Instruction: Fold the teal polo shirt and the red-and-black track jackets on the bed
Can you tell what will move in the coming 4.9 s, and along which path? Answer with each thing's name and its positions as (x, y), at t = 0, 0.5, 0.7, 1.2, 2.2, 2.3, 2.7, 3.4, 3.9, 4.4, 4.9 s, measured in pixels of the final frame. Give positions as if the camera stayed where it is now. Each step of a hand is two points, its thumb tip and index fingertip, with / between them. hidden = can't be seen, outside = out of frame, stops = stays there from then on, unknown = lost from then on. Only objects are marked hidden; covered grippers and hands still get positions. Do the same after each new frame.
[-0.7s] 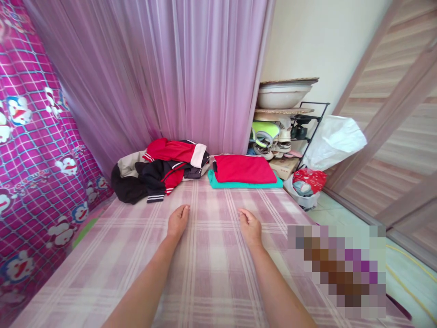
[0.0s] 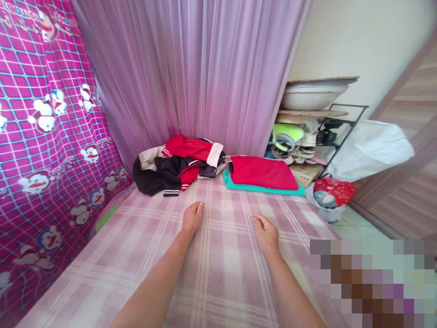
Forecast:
red, black and white track jacket with blue badge: (191, 149) (191, 149) (191, 149) (191, 149) (193, 149) (195, 149) (193, 150) (195, 182) (193, 194) (212, 210) (201, 213)
left hand: (201, 204)/(205, 207) (201, 203)/(205, 207) (201, 203)/(205, 207) (200, 203)/(204, 207) (191, 155)/(191, 152) (191, 155)/(191, 151) (183, 156)/(181, 153) (196, 223)/(200, 227) (195, 240)/(198, 244) (178, 195)/(175, 185) (134, 211)/(136, 212)
right hand: (256, 218)/(251, 215) (255, 218)/(249, 215) (254, 218)/(248, 215) (255, 206)/(250, 204) (242, 203)/(237, 203) (242, 203)/(237, 203) (242, 204)/(237, 203) (236, 205)/(235, 200) (235, 198)/(233, 196) (263, 213)/(260, 204) (267, 214)/(260, 207)

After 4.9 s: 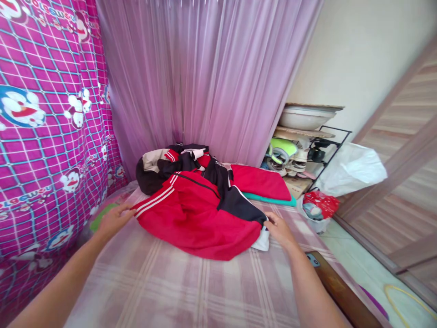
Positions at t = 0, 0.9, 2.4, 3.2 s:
red, black and white track jacket with blue badge: (203, 217) (200, 223) (192, 237) (187, 236)
left hand: (139, 211)/(139, 212) (149, 220)/(148, 222) (131, 217)/(130, 213) (161, 198)/(162, 197)
right hand: (264, 221)/(258, 214) (258, 227)/(257, 230) (233, 218)/(232, 220) (221, 194)/(226, 199)

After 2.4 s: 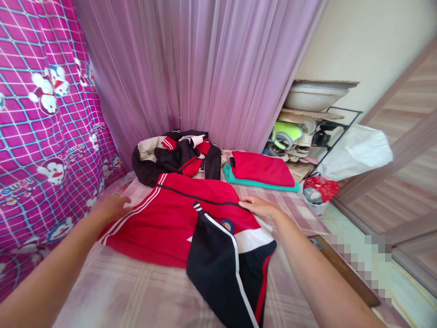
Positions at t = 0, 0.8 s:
left hand: (130, 209)/(128, 205) (159, 188)/(161, 188)
right hand: (235, 206)/(235, 208) (222, 182)/(227, 187)

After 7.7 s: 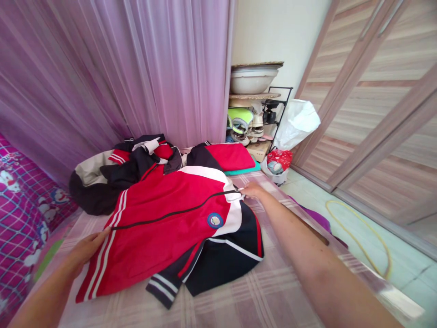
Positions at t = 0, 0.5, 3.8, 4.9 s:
red, black and white track jacket with blue badge: (181, 221) hidden (176, 213) (177, 210)

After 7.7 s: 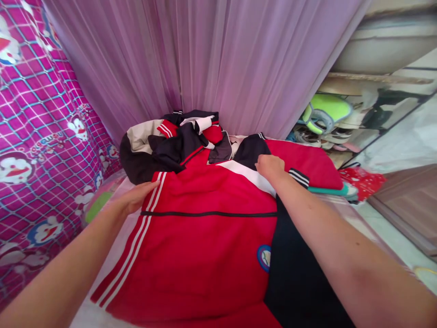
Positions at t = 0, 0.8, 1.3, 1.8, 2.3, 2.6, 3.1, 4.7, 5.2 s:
red, black and white track jacket with blue badge: (218, 232) (211, 228) (218, 228) (225, 240) (223, 229) (224, 234) (219, 236) (220, 230) (218, 225)
left hand: (165, 183)/(166, 186) (157, 190)/(157, 192) (151, 215)/(148, 222) (144, 212)/(143, 220) (140, 222)/(140, 229) (140, 224)/(139, 225) (132, 228)/(129, 231) (177, 207)/(174, 195) (152, 194)/(149, 195)
right hand: (256, 163)/(259, 162) (236, 225)/(232, 206) (308, 229)/(309, 219) outside (309, 232)/(308, 228) (319, 235)/(320, 223) (284, 240)/(280, 236) (268, 241)/(262, 220) (268, 239)/(262, 223)

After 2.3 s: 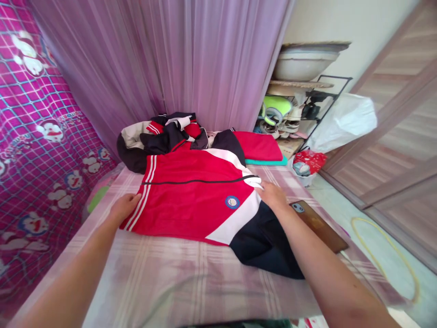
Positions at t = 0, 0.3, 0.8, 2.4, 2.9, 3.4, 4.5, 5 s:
red, black and white track jacket with blue badge: (201, 193) (202, 196) (199, 198) (200, 197) (201, 198) (198, 198) (198, 202) (197, 202)
left hand: (140, 195)/(139, 202) (140, 195)/(139, 200) (134, 199)/(131, 205) (167, 185)/(164, 178) (146, 177)/(144, 180) (154, 170)/(149, 174) (152, 155)/(146, 160) (146, 157)/(143, 158)
right hand: (257, 187)/(259, 186) (263, 187)/(265, 182) (241, 193)/(241, 194) (233, 198)/(230, 187) (234, 197)/(231, 189) (233, 197)/(231, 189) (238, 192)/(239, 186) (238, 192)/(239, 185)

